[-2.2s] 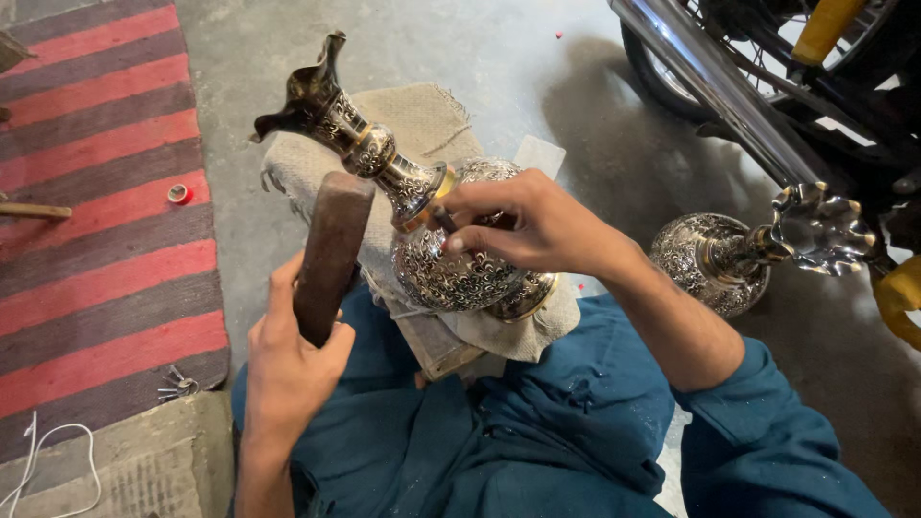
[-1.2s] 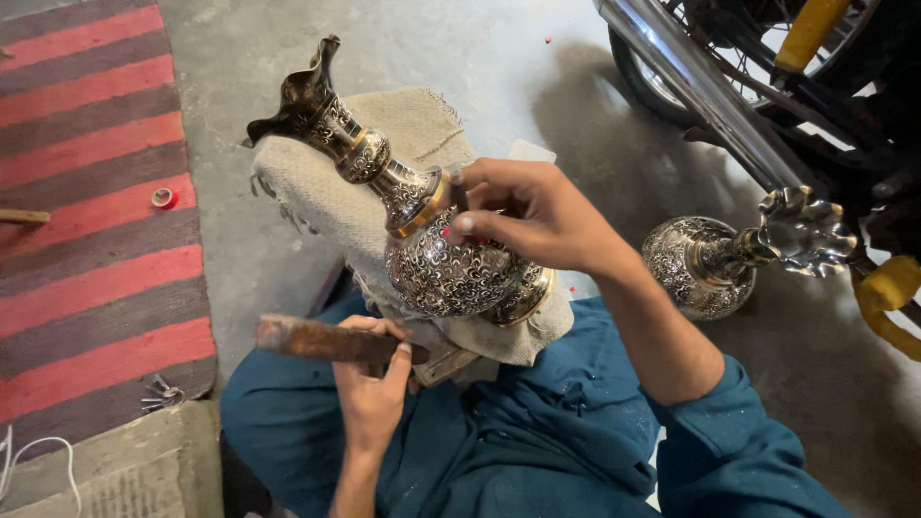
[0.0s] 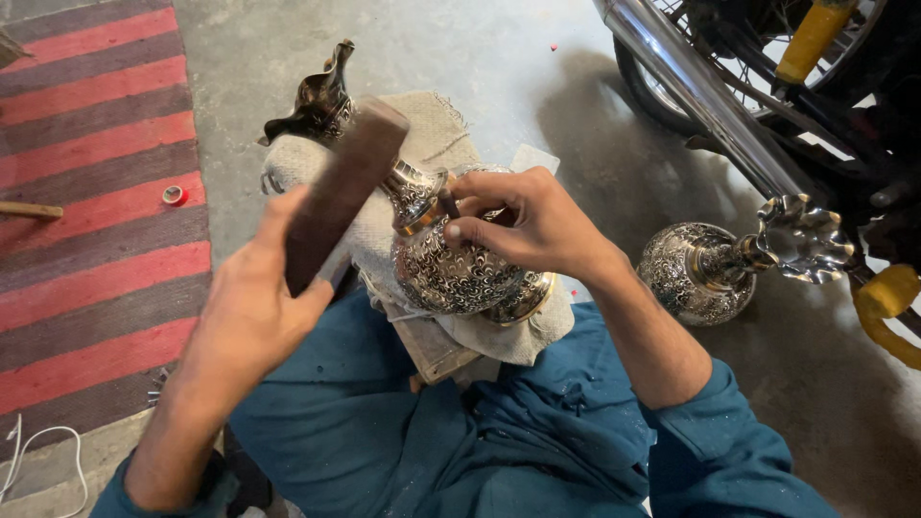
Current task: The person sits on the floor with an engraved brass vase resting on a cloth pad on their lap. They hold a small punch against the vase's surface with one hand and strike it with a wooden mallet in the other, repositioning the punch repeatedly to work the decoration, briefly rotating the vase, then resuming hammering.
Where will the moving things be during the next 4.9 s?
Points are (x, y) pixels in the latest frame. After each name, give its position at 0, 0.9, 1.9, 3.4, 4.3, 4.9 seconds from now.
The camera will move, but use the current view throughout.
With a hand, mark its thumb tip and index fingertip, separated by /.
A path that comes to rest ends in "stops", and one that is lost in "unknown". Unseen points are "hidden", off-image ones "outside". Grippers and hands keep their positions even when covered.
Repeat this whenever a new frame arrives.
dark wooden mallet stick: (328, 223) (286, 206) (321, 220) (302, 216) (394, 407) (394, 407)
small metal punch with red tape: (450, 209) (452, 204) (450, 204) (451, 208) (591, 263) (618, 290)
left hand: (319, 280)/(314, 190) (309, 255)/(277, 182) (317, 264)/(307, 185) (322, 282)/(302, 184) (354, 331)/(330, 293) (335, 62)/(307, 53)
right hand: (455, 229)/(441, 195) (456, 223)/(437, 188) (453, 224)/(435, 194) (455, 235)/(440, 196) (605, 234)/(594, 224) (635, 252)/(627, 236)

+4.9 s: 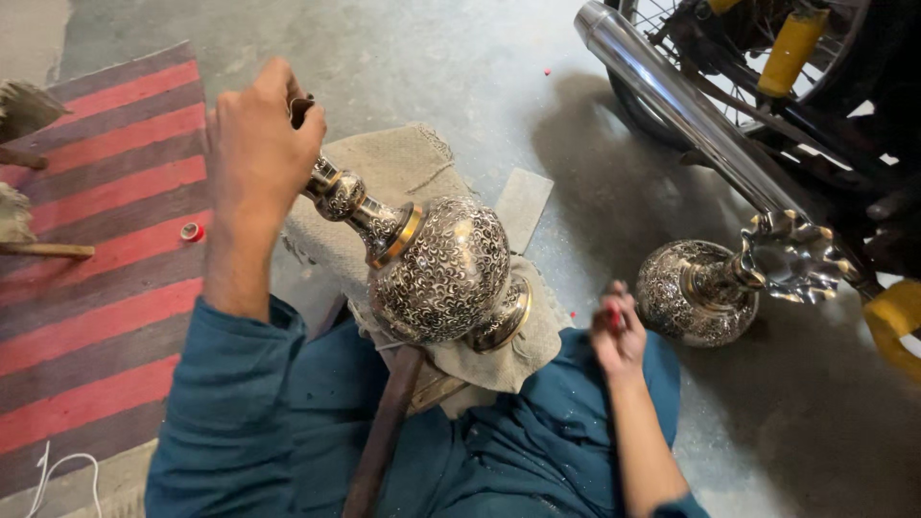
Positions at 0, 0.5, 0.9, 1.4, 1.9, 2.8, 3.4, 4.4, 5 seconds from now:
dark wooden mallet stick: (383, 435) (383, 435) (383, 435) (383, 435) (388, 433) (299, 263) (248, 251) (265, 248) (259, 236)
small metal punch with red tape: (614, 312) (622, 371) (615, 312) (476, 271) (431, 269) (426, 269) (425, 268) (423, 265) (428, 257)
left hand: (318, 106)/(292, 100) (322, 120)/(294, 130) (327, 121)/(317, 123) (265, 236)/(228, 207) (408, 457)/(393, 432) (304, 306)/(305, 227) (291, 294)/(278, 215) (288, 292)/(285, 215) (287, 290)/(264, 223)
right hand: (629, 272)/(621, 257) (611, 347)/(607, 335) (609, 322)/(613, 295) (472, 290)/(468, 260) (437, 293)/(418, 257) (432, 292)/(419, 264) (430, 290)/(415, 255) (430, 283)/(412, 248) (429, 280)/(418, 237)

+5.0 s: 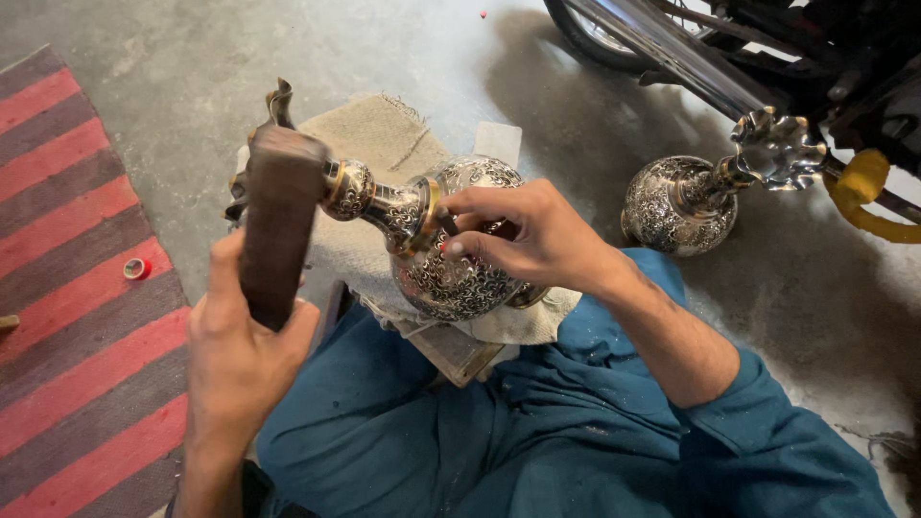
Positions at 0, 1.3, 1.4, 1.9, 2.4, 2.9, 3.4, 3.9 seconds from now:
dark wooden mallet stick: (276, 245) (358, 362) (369, 360) (323, 285) (314, 251) (312, 223) (283, 256) (311, 247)
small metal punch with red tape: (448, 227) (489, 199) (479, 209) (468, 216) (467, 218) (465, 213) (464, 212) (453, 206)
left hand: (302, 299)/(259, 232) (423, 355)/(388, 335) (426, 354)/(395, 335) (338, 334)/(305, 279) (309, 304)/(289, 223) (309, 280)/(306, 177) (287, 282)/(304, 195) (331, 313)/(301, 229)
right hand: (453, 251)/(432, 208) (485, 226)/(474, 189) (475, 229)/(463, 197) (467, 236)/(454, 200) (466, 236)/(454, 197) (467, 233)/(456, 195) (465, 232)/(453, 197) (456, 228)/(438, 193)

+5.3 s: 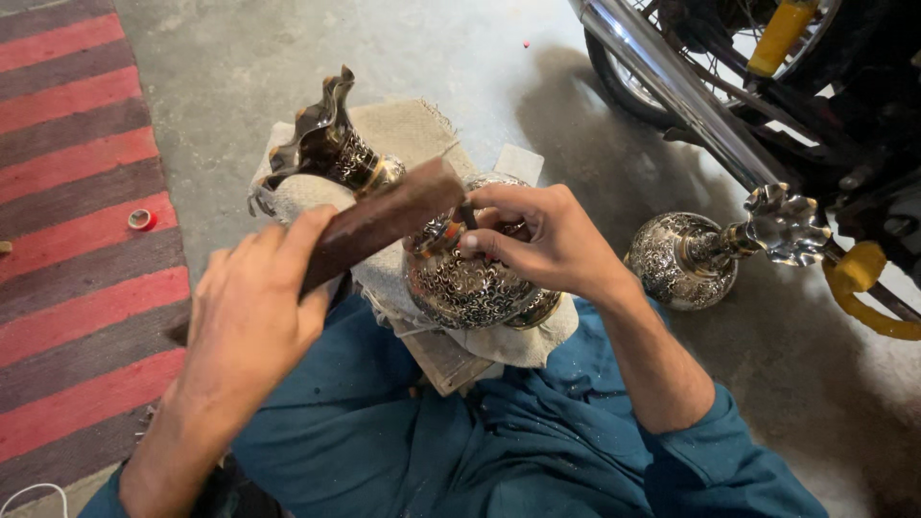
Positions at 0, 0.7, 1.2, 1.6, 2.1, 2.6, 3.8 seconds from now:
small metal punch with red tape: (469, 222) (467, 221) (464, 218) (462, 220) (458, 220) (462, 211) (442, 233)
left hand: (328, 274)/(319, 193) (332, 272)/(321, 187) (334, 269)/(328, 190) (331, 272)/(321, 191) (324, 271)/(308, 187) (324, 289)/(300, 214) (333, 310)/(309, 242)
right hand: (470, 240)/(459, 204) (471, 239)/(457, 204) (469, 239)/(452, 204) (465, 237)/(448, 201) (461, 239)/(444, 207) (460, 231)/(440, 198) (450, 260)/(433, 240)

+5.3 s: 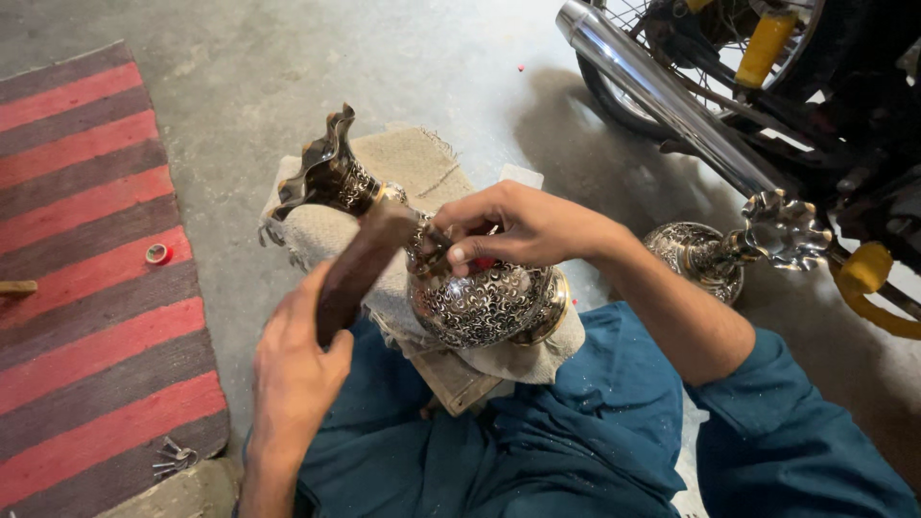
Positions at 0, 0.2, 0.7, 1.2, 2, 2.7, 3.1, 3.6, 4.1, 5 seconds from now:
dark wooden mallet stick: (351, 282) (334, 288) (327, 257) (334, 259) (338, 257) (320, 244) (312, 321) (368, 364) (362, 267) (396, 437)
small metal punch with red tape: (446, 242) (458, 228) (456, 231) (456, 231) (458, 228) (458, 228) (509, 205) (493, 247) (480, 252) (601, 348)
left hand: (342, 329)/(320, 261) (345, 336)/(316, 277) (342, 313)/(315, 246) (334, 298)/(301, 228) (337, 296)/(316, 224) (341, 304)/(315, 224) (361, 359)/(333, 325) (426, 374)/(404, 355) (347, 322)/(339, 235) (409, 463)/(389, 408)
right hand: (452, 257)/(428, 245) (460, 246)/(443, 221) (457, 250)/(444, 219) (459, 249)/(443, 222) (461, 245)/(441, 221) (462, 245)/(444, 221) (505, 218)/(489, 201) (492, 267)/(480, 241) (478, 271)/(466, 235) (603, 339)/(586, 341)

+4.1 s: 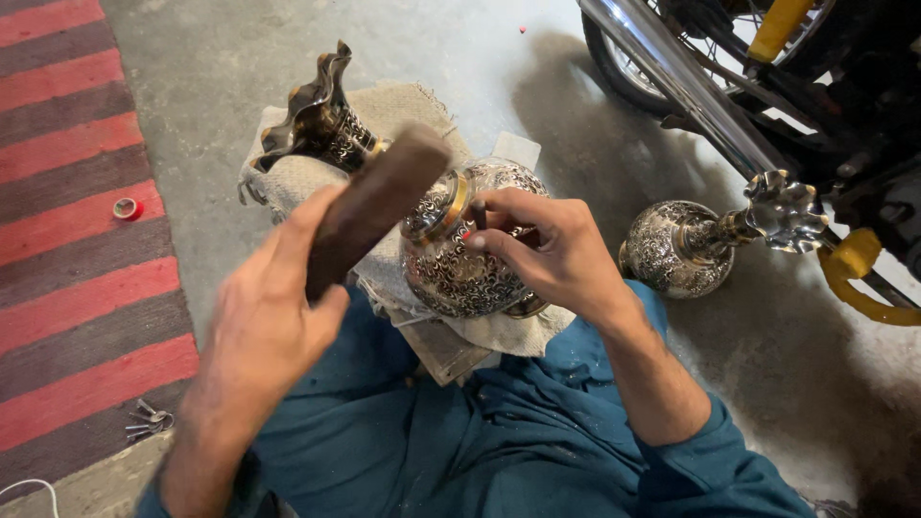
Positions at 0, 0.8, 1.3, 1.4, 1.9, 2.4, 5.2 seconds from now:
dark wooden mallet stick: (353, 230) (383, 404) (405, 414) stops
small metal punch with red tape: (478, 220) (592, 324) hidden hidden hidden hidden outside
left hand: (335, 287)/(329, 194) (392, 430)/(373, 377) (564, 487)/(558, 482) (558, 497)/(549, 488) (580, 496)/(569, 486) (573, 487)/(556, 482) (518, 486)/(502, 456)
right hand: (475, 240)/(464, 202) (595, 315)/(577, 316) (528, 471)/(517, 464) (551, 500)/(537, 489) (572, 498)/(560, 497) (584, 469)/(573, 473) outside

